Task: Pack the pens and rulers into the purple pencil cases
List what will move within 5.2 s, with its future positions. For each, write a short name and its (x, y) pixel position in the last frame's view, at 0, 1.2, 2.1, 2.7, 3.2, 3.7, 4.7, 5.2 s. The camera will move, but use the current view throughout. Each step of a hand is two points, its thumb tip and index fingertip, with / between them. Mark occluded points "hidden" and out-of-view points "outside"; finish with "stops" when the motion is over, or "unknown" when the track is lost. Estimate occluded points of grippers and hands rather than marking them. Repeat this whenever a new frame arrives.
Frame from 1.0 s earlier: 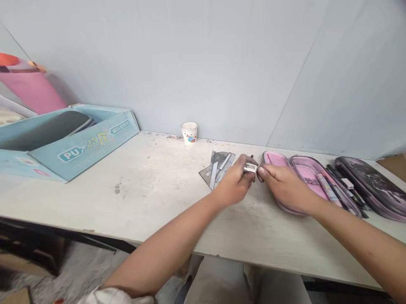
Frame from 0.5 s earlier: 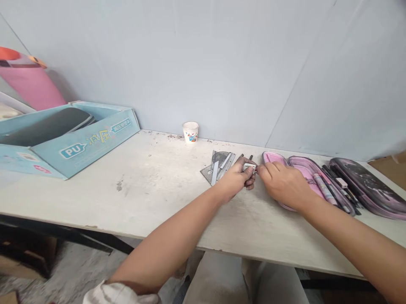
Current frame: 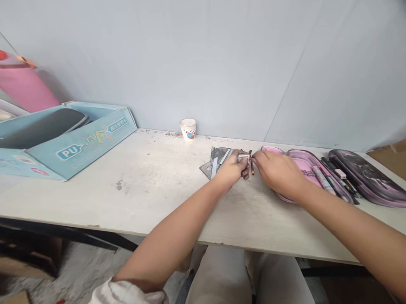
white pencil sharpener: (243, 157) (240, 157) (244, 159) (248, 159) (301, 164) (218, 154) (164, 126) (171, 131)
short red pencil: (251, 157) (247, 158) (259, 157) (271, 154) (296, 172) (320, 191) stops
printed paper cup: (188, 129) (188, 129) (188, 129) (188, 129) (188, 129) (188, 129) (175, 142) (180, 142)
left hand: (250, 160)/(250, 158) (246, 158)/(246, 156) (256, 157)/(252, 155) (263, 160)/(258, 157) (326, 170)/(321, 166) (225, 155)/(225, 153) (158, 129)/(161, 125) (166, 132)/(169, 130)
right hand: (257, 163)/(256, 169) (253, 164)/(249, 165) (265, 161)/(259, 151) (276, 156)/(270, 155) (322, 168)/(321, 166) (255, 151)/(253, 151) (183, 143)/(180, 144) (184, 140)/(184, 140)

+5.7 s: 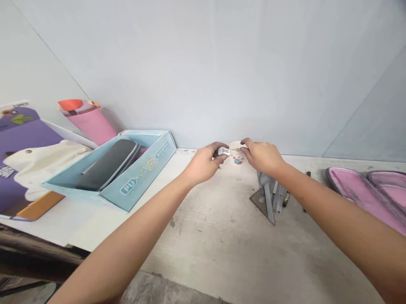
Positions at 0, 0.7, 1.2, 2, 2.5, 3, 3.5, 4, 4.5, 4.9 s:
white pencil sharpener: (224, 151) outside (395, 151) (403, 172) stops
short red pencil: (315, 190) (315, 190) (319, 189) (326, 186) outside outside outside outside stops
black pen: (308, 176) (308, 176) (308, 176) (308, 176) (308, 176) (308, 176) (308, 176) (314, 178) (390, 209) outside
left hand: (226, 158)/(230, 151) outside (403, 157)/(395, 147) (329, 188)/(323, 187) outside outside (364, 198)/(359, 193) (295, 194)/(295, 190) (369, 208)/(358, 200) (396, 220)/(364, 202)
right hand: (243, 150)/(243, 145) outside outside/(403, 154) (331, 194)/(330, 186) outside outside (390, 200)/(382, 195) (315, 185)/(321, 181) outside/(405, 216) outside

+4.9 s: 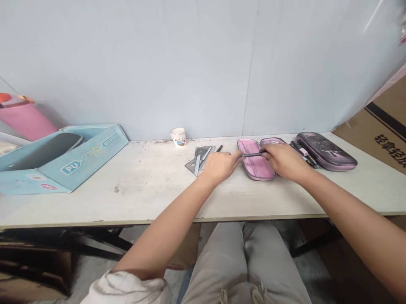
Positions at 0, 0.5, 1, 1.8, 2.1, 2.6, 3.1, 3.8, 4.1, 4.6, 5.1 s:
black pen: (252, 155) (231, 148) (239, 151) (243, 153) (241, 157) (264, 148) (270, 152) (278, 157) stops
black pen with clip: (218, 150) (218, 150) (218, 150) (218, 150) (218, 150) (218, 150) (218, 148) (248, 139) (283, 146) (284, 153) (284, 161)
left hand: (240, 157)/(237, 155) (233, 151)/(234, 146) (232, 158)/(235, 149) (228, 162)/(229, 145) (227, 168)/(233, 146) (249, 159)/(253, 145) (221, 155)/(216, 150) (247, 154)/(249, 158) (280, 163)/(278, 159) (265, 160)/(264, 156) (202, 158)/(201, 153)
right hand: (266, 154)/(262, 154) (242, 155)/(241, 156) (249, 155)/(247, 152) (257, 151)/(252, 150) (251, 155)/(245, 155) (273, 157)/(268, 153) (257, 155)/(257, 154) (248, 145)/(248, 151) (286, 151)/(289, 153) (277, 154)/(279, 156) (218, 160)/(219, 159)

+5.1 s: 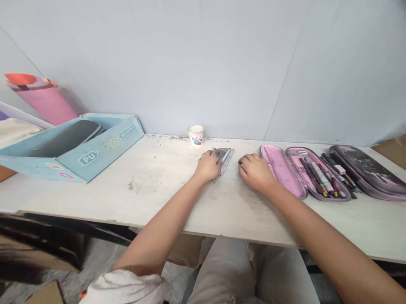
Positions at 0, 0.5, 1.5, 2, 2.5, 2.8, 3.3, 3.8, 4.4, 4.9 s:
gray narrow set square: (216, 153) (213, 157) (211, 156) (212, 155) (222, 137) (267, 134) (283, 172) (273, 160) (285, 167) (285, 167)
gray protractor: (223, 155) (222, 156) (243, 156) (243, 156) (243, 156) (243, 156) (243, 156) (242, 155) (242, 154) (254, 136)
gray straight ruler: (226, 162) (225, 170) (230, 171) stops
left hand: (221, 161)/(219, 154) (220, 169)/(216, 159) unknown
right hand: (240, 166)/(240, 164) (222, 160)/(222, 157) (212, 158)/(217, 161) (216, 161)/(218, 162) (228, 143)/(226, 143) (268, 144)/(269, 134) (283, 170)/(280, 170) (270, 159)/(267, 158) (239, 161)/(242, 163) (260, 151)/(255, 143)

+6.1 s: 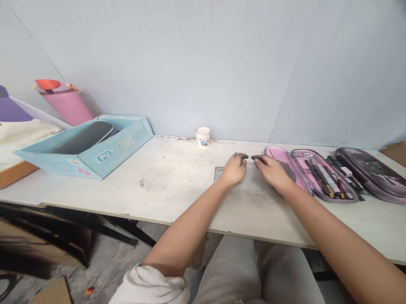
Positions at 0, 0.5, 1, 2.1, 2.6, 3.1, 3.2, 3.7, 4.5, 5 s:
gray straight ruler: (238, 169) (238, 169) (236, 169) (233, 177) (229, 172) (225, 163) (228, 161) (287, 153) (285, 161) (280, 170)
gray wide set square: (219, 172) (219, 172) (219, 172) (209, 177) (192, 170) (192, 170) (192, 170) (192, 170) (192, 170) (193, 174)
left hand: (244, 161)/(247, 157) (235, 148)/(240, 153) (228, 149)/(236, 152) (219, 149)/(231, 151) (209, 147)/(215, 148) (219, 153)/(228, 155) (222, 152)/(231, 154) (295, 157)/(292, 150) (261, 161)/(260, 157) (196, 180)/(190, 168)
right hand: (255, 160)/(250, 159) (248, 141)/(243, 149) (244, 149)/(242, 155) (233, 164)/(234, 155) (236, 152)/(235, 156) (224, 165)/(223, 163) (226, 171)/(224, 165) (280, 167)/(272, 157) (282, 171)/(277, 167) (247, 172)/(243, 167)

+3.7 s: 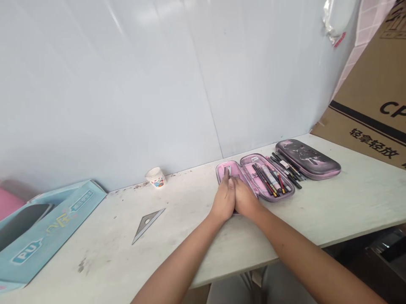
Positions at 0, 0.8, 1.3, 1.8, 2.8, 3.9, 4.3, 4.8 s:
black pen: (263, 180) (263, 180) (263, 180) (263, 180) (246, 182) hidden hidden hidden
black pen with clip: (268, 181) (268, 181) (268, 181) (268, 181) (249, 181) hidden hidden hidden
gray protractor: (235, 193) (235, 193) (235, 193) (235, 193) (232, 202) hidden hidden hidden
gray straight ruler: (228, 173) (231, 181) (223, 196) (223, 196) (229, 209) hidden hidden hidden
gray wide set square: (147, 224) (147, 224) (151, 230) (159, 215) (223, 204) hidden hidden hidden
purple pencil case: (251, 180) (251, 180) (251, 180) (251, 180) (235, 195) (213, 180) (204, 181) (203, 190)
left hand: (231, 178)/(232, 169) (203, 193)/(205, 187) (151, 237)/(149, 223) (158, 208)/(156, 215) (226, 225)/(226, 215) (215, 165)/(209, 174) (203, 162)/(198, 176) (212, 181)/(200, 183)
right hand: (229, 188)/(222, 179) (233, 191)/(231, 187) (196, 208)/(195, 203) (153, 230)/(157, 210) (260, 170)/(258, 168) unknown

